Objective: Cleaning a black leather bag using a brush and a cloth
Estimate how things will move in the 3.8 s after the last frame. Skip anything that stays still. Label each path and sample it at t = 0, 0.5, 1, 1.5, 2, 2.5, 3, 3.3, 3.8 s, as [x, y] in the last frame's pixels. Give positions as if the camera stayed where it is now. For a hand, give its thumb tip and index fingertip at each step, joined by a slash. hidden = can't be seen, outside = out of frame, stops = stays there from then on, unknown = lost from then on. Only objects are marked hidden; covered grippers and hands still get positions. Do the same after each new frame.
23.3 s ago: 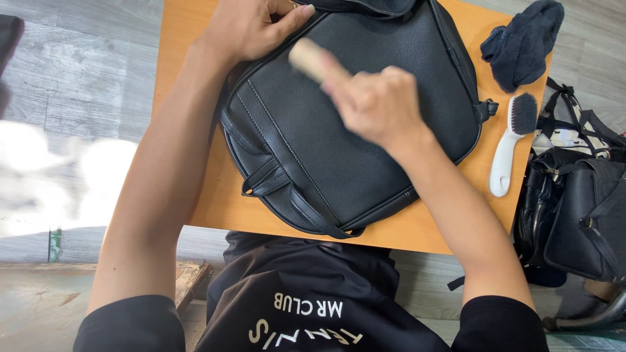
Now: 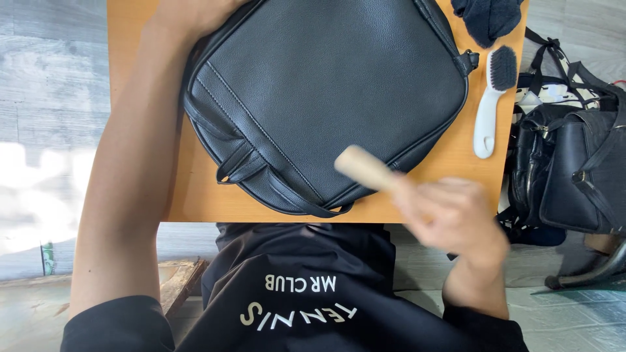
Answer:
wooden brush: [374, 173] [414, 108] [356, 62] [323, 113] [327, 114] [332, 104] [326, 113] [338, 82] [335, 85]
right hand: [401, 199]/[415, 209] [424, 133]/[428, 120] [368, 92]/[374, 64] [347, 118]/[352, 112] [350, 126]/[344, 109] [354, 117]/[352, 99] [356, 124]/[353, 117] [362, 102]/[374, 108] [363, 102]/[384, 116]

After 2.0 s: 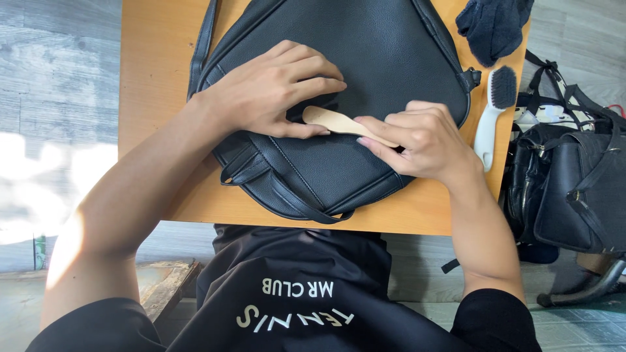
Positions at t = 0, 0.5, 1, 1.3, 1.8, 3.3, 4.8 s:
wooden brush: [339, 123] [344, 114] [338, 122] [350, 92] [348, 95] [338, 104] hidden
dark navy cloth: [494, 26] [494, 26] [494, 26] [494, 26] [494, 26] [494, 26] [501, 16]
left hand: [327, 133]/[343, 88] [326, 130]/[343, 87] [302, 80]/[305, 57] [289, 136]/[316, 72] [285, 131]/[307, 62] [284, 137]/[307, 65] outside/[239, 11]
right hand: [361, 135]/[356, 119] [365, 127]/[364, 110] [367, 134]/[364, 127] [374, 113]/[385, 120] [374, 113]/[393, 128] [360, 127]/[371, 116] [484, 11]/outside

